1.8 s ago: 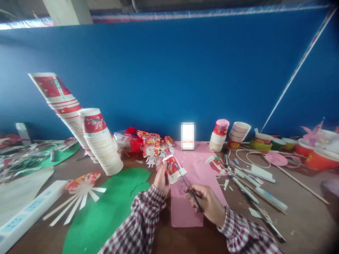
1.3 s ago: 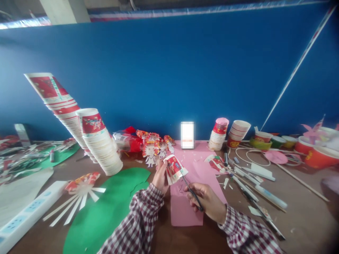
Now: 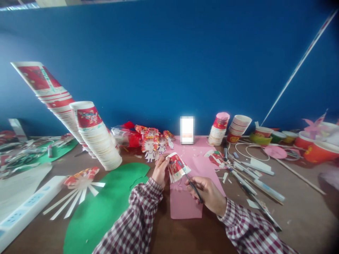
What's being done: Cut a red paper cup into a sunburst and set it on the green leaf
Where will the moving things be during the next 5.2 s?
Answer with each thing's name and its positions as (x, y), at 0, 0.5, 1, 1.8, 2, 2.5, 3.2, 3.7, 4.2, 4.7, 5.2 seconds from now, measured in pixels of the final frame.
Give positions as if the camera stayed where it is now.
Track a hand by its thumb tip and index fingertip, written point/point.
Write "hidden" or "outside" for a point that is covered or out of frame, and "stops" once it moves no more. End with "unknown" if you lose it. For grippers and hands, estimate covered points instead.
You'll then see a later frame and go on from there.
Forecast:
red and white paper cup: (177, 167) (179, 169) (180, 170) (179, 169) (172, 163) (168, 162) (171, 164) (173, 165) stops
left hand: (170, 158)/(171, 156) (172, 159)/(173, 158) (173, 160)/(174, 158) (171, 159)/(172, 157) (165, 155)/(166, 152) (162, 154)/(163, 151) (166, 155)/(168, 154) (169, 157)/(169, 155) (170, 158)/(171, 156) (167, 156)/(169, 154) (166, 155)/(168, 155)
right hand: (187, 188)/(186, 186) (188, 186)/(186, 185) (188, 185)/(186, 184) (187, 188)/(187, 187) (186, 189)/(186, 188) (184, 195)/(184, 193) (184, 196)/(184, 191) (185, 194)/(184, 190) (185, 195)/(185, 190) (185, 194)/(186, 193) (185, 193)/(188, 196)

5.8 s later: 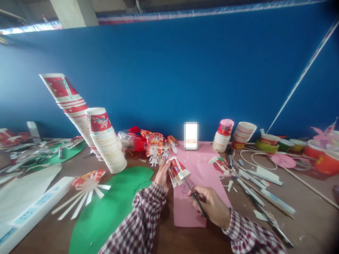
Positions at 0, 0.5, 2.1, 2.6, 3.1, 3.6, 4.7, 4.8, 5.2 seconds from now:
red and white paper cup: (177, 171) (179, 173) (185, 177) (185, 178) (173, 171) (172, 169) (177, 172) stops
left hand: (172, 160)/(172, 162) (174, 162)/(175, 162) (178, 165)/(180, 165) (179, 166)/(180, 166) (167, 158)/(170, 158) (164, 157)/(170, 158) (171, 161)/(172, 160) (171, 161)/(172, 160) (168, 159)/(174, 161)
right hand: (188, 201)/(189, 198) (190, 199)/(191, 201) (190, 196)/(191, 196) (190, 195)/(196, 201) (188, 203)/(188, 198) (188, 203)/(187, 198) (190, 200)/(190, 200) stops

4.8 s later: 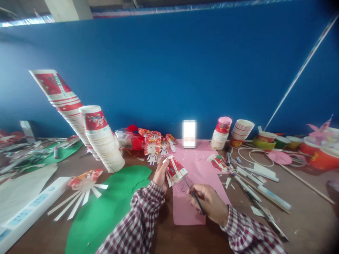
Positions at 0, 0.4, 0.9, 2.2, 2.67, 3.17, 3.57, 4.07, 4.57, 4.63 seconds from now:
red and white paper cup: (175, 171) (175, 170) (176, 172) (179, 174) (182, 177) (182, 177) (178, 173) (171, 167) (175, 170) (175, 171)
black-handled scissors: (192, 194) (193, 194) (193, 194) (193, 193) (195, 193) (194, 192) (192, 195) (189, 200) (192, 195) (193, 195)
left hand: (169, 160)/(170, 159) (166, 157)/(172, 159) (168, 158)/(173, 159) (170, 160)/(172, 160) (174, 163)/(175, 162) (175, 163)/(175, 164) (169, 160)/(172, 159) (161, 156)/(167, 156) (168, 158)/(172, 159) (169, 158)/(173, 160)
right hand: (188, 198)/(190, 199) (188, 199)/(189, 200) (187, 199)/(187, 197) (187, 197)/(189, 201) (187, 195)/(189, 196) (188, 194)/(194, 201) (186, 199)/(188, 198) (186, 210)/(186, 205) (188, 203)/(187, 199) (188, 202)/(187, 198)

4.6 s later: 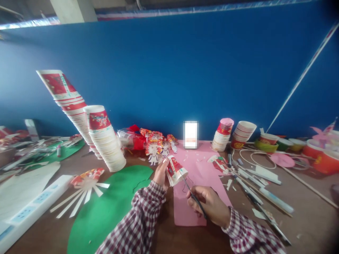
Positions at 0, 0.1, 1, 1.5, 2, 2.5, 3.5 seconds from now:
red and white paper cup: (176, 171) (176, 171) (177, 172) (176, 173) (177, 172) (177, 172) (181, 175)

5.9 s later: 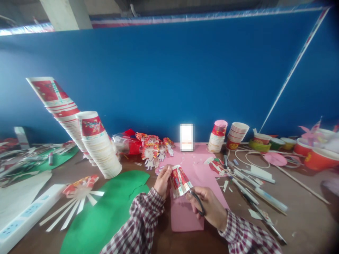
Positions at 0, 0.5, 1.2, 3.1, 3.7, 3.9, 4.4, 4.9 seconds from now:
red and white paper cup: (180, 181) (179, 182) (170, 175) hidden (173, 177) stops
black-handled scissors: (194, 195) (195, 194) (188, 202) (189, 202) stops
left hand: (172, 167)/(172, 169) (172, 167)/(173, 169) (162, 160)/(171, 164) unknown
right hand: (187, 196)/(189, 203) (188, 195)/(193, 205) (183, 208)/(184, 207) (184, 207)/(185, 205) (184, 206)/(186, 207) (185, 206)/(187, 208) (184, 206)/(190, 209) (184, 206)/(186, 205)

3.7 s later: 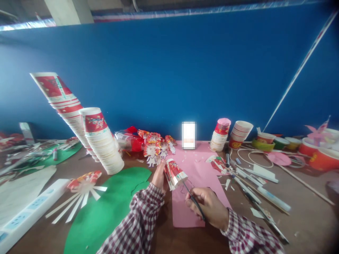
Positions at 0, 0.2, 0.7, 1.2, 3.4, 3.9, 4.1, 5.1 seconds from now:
red and white paper cup: (175, 174) (175, 174) (174, 174) (176, 176) (181, 179) (183, 179) (183, 180) (167, 171)
left hand: (166, 159)/(173, 160) (164, 158)/(172, 160) (164, 159)/(171, 161) (168, 161)/(170, 160) (173, 164)/(173, 167) (174, 165)/(174, 168) (174, 165)/(175, 167) (158, 156)/(165, 158)
right hand: (186, 203)/(188, 204) (187, 203)/(189, 205) (186, 203)/(192, 206) (185, 202)/(188, 202) (187, 197)/(185, 197) (187, 196)/(189, 198) (187, 197)/(189, 201) (187, 200)/(197, 194)

